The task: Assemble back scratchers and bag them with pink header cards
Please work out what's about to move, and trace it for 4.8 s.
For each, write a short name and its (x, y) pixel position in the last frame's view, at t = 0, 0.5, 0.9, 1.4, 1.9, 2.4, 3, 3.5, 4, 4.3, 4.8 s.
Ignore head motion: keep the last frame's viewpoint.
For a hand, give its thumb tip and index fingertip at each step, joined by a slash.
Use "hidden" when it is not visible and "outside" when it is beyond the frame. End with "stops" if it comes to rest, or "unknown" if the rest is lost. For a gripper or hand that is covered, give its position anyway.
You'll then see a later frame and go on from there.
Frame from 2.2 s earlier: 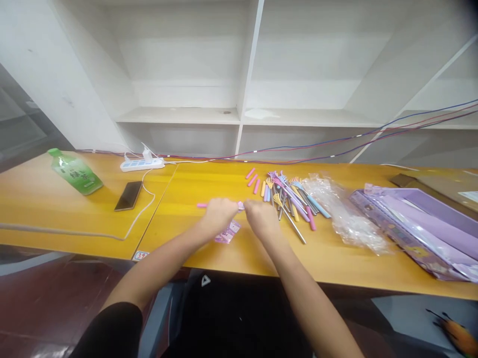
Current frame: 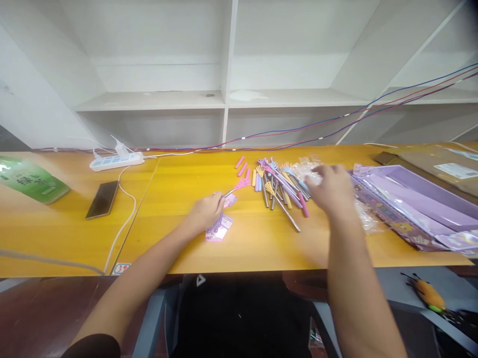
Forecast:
pink back scratcher: (226, 194) (229, 198) (224, 188) (214, 188) (199, 179) (200, 178) (208, 175) (228, 187) (268, 181) (227, 207) (232, 200)
clear plastic bag: (308, 175) (367, 184) (336, 150) (228, 187) (215, 191) (210, 195) (213, 190) (228, 203) (207, 191) (193, 183) (208, 186)
clear plastic bag: hidden hidden hidden hidden (245, 179) (279, 171) (300, 193) stops
left hand: (223, 200)/(221, 205) (225, 202)/(224, 206) (222, 195)/(226, 190) (223, 198)/(222, 189) (205, 191)/(206, 182) (207, 192)/(208, 183) (214, 196)/(216, 179) (232, 205)/(234, 206) unknown
right hand: (304, 177)/(311, 173) (377, 195)/(382, 194) (343, 153)/(346, 148) (211, 228)/(208, 228) (253, 185)/(245, 178) (283, 168)/(278, 167) (252, 165)/(249, 171) (229, 176)/(228, 183) (271, 159)/(266, 168) (208, 201)/(211, 192) (219, 190)/(222, 192)

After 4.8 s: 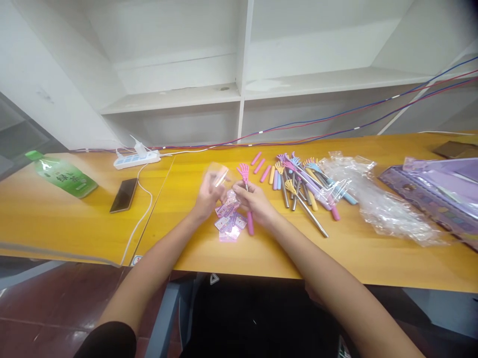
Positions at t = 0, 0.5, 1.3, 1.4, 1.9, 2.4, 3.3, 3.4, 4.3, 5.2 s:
pink back scratcher: (247, 198) (249, 198) (251, 203) (251, 205) (252, 204) (253, 202) (223, 179) (223, 178) (227, 176) (220, 182)
clear plastic bag: (221, 183) (219, 186) (219, 179) (219, 181) (221, 178) (225, 178) (195, 165) (196, 165) (199, 165) (197, 173)
left hand: (226, 186)/(223, 177) (236, 202)/(234, 177) (225, 185)/(219, 163) (226, 187)/(222, 165) (228, 189)/(226, 167) (233, 190)/(232, 176) (205, 166)/(202, 165) (206, 167)/(202, 166) (211, 172)/(204, 179) (233, 190)/(229, 192)
right hand: (233, 187)/(236, 189) (234, 190)/(238, 191) (240, 196)/(252, 204) (240, 199)/(252, 204) (241, 198)/(257, 203) (241, 198)/(256, 205) (239, 191)/(241, 192) (239, 188)/(241, 188) (244, 184)/(246, 183) (234, 189)/(242, 185)

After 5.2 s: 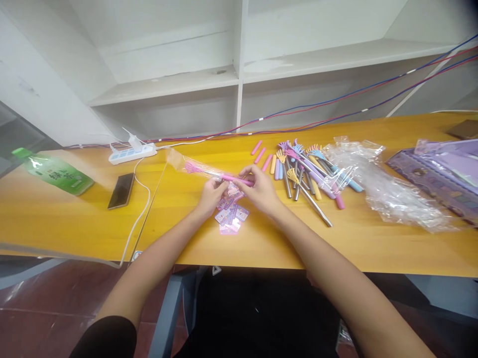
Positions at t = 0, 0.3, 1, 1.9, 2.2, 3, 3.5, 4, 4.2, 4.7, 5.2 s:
pink back scratcher: (217, 174) (208, 169) (202, 166) (219, 171) (222, 177) (220, 176) (217, 162) (217, 161) (217, 161) (213, 158) (210, 160)
clear plastic bag: (193, 166) (183, 161) (187, 159) (214, 166) (218, 172) (215, 170) (213, 157) (213, 158) (214, 158) (206, 150) (205, 155)
left hand: (232, 182)/(227, 184) (218, 175)/(215, 175) (229, 179)/(226, 180) (234, 192)/(230, 195) (225, 171)/(230, 190) (224, 171)/(228, 180) (233, 176)/(231, 181) (235, 181)/(232, 182) (239, 185)/(233, 182) (240, 185)/(234, 180) (232, 181)/(227, 181)
right hand: (233, 181)/(241, 177) (235, 179)/(241, 175) (233, 184)/(231, 184) (231, 186)/(230, 188) (231, 187)/(229, 187) (233, 188)/(227, 188) (236, 183)/(231, 183) (236, 182)/(234, 180) (236, 182)/(234, 179) (236, 181)/(237, 171) (233, 183)/(237, 176)

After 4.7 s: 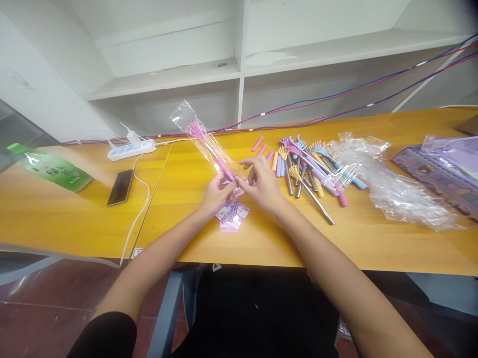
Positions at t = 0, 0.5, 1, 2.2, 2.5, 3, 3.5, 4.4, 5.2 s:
pink back scratcher: (214, 154) (211, 157) (210, 150) (215, 153) (216, 154) (220, 155) (221, 154) (220, 155) (252, 189)
clear plastic bag: (206, 145) (205, 151) (205, 144) (209, 146) (209, 147) (214, 149) (215, 145) (216, 149) (252, 184)
left hand: (240, 182)/(234, 177) (233, 178)/(227, 178) (235, 179)/(229, 174) (239, 183)/(239, 177) (243, 185)/(239, 178) (244, 187)/(239, 179) (243, 188)/(240, 181) (244, 187)/(238, 183) (252, 203)/(246, 208)
right hand: (237, 178)/(238, 168) (234, 180)/(238, 172) (236, 177)/(242, 181) (235, 178)/(242, 177) (237, 177)/(242, 177) (238, 176)/(245, 180) (238, 178)/(246, 180) (237, 179)/(244, 180) (245, 167)/(247, 176)

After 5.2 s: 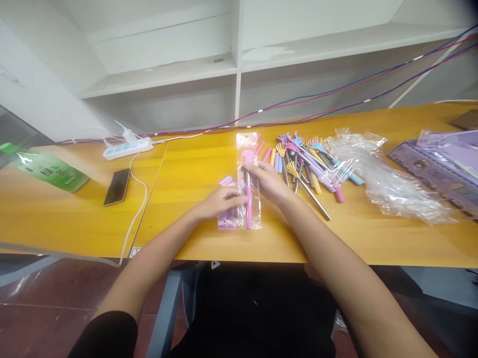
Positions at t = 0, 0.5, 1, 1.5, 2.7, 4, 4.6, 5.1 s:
pink back scratcher: (249, 187) (230, 216) (230, 218) (230, 217) (232, 217) (224, 220) (225, 221) (227, 231)
clear plastic bag: (249, 182) (229, 208) (230, 211) (230, 210) (231, 211) (224, 212) (224, 214) (227, 223)
pink header card: hidden hidden hidden hidden hidden (238, 187) (243, 161) (236, 161)
left hand: (249, 201)/(243, 206) (219, 168)/(214, 167) (219, 164)/(207, 167) (220, 175)/(218, 165) (212, 162)/(215, 167) (224, 179)/(224, 160) (221, 175)/(226, 162) (226, 178)/(234, 168)
right hand: (242, 164)/(244, 173) (224, 200)/(223, 201) (222, 203)/(223, 205) (223, 201)/(222, 203) (222, 205)/(224, 205) (235, 191)/(235, 184) (246, 162)/(250, 162) (241, 164)/(246, 164)

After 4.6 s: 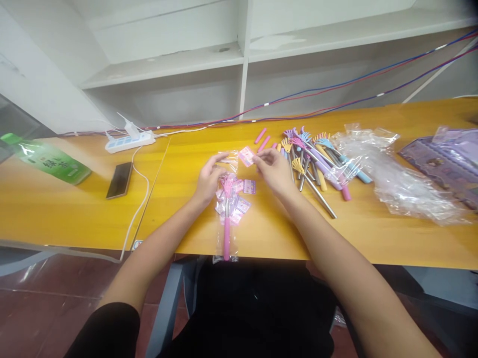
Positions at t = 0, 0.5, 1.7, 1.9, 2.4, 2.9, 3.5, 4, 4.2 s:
pink back scratcher: (227, 217) (230, 226) (230, 226) (230, 226) (229, 226) (229, 225) (229, 225) (232, 221) (232, 221)
pink header card: (247, 156) (241, 156) (235, 167) (235, 169) stops
left hand: (225, 170)/(230, 156) (230, 173)/(237, 163) (223, 165)/(234, 162) (224, 165)/(234, 162) (224, 165)/(234, 162) (223, 166)/(233, 161) (233, 172)/(234, 156) (234, 172)/(234, 164) (230, 172)/(234, 166)
right hand: (250, 156)/(255, 157) (246, 158)/(250, 159) (245, 165)/(239, 163) (244, 166)/(238, 165) (244, 169)/(235, 168) (243, 172)/(234, 172) (240, 169)/(239, 163) (245, 168)/(239, 168) (247, 171)/(239, 170)

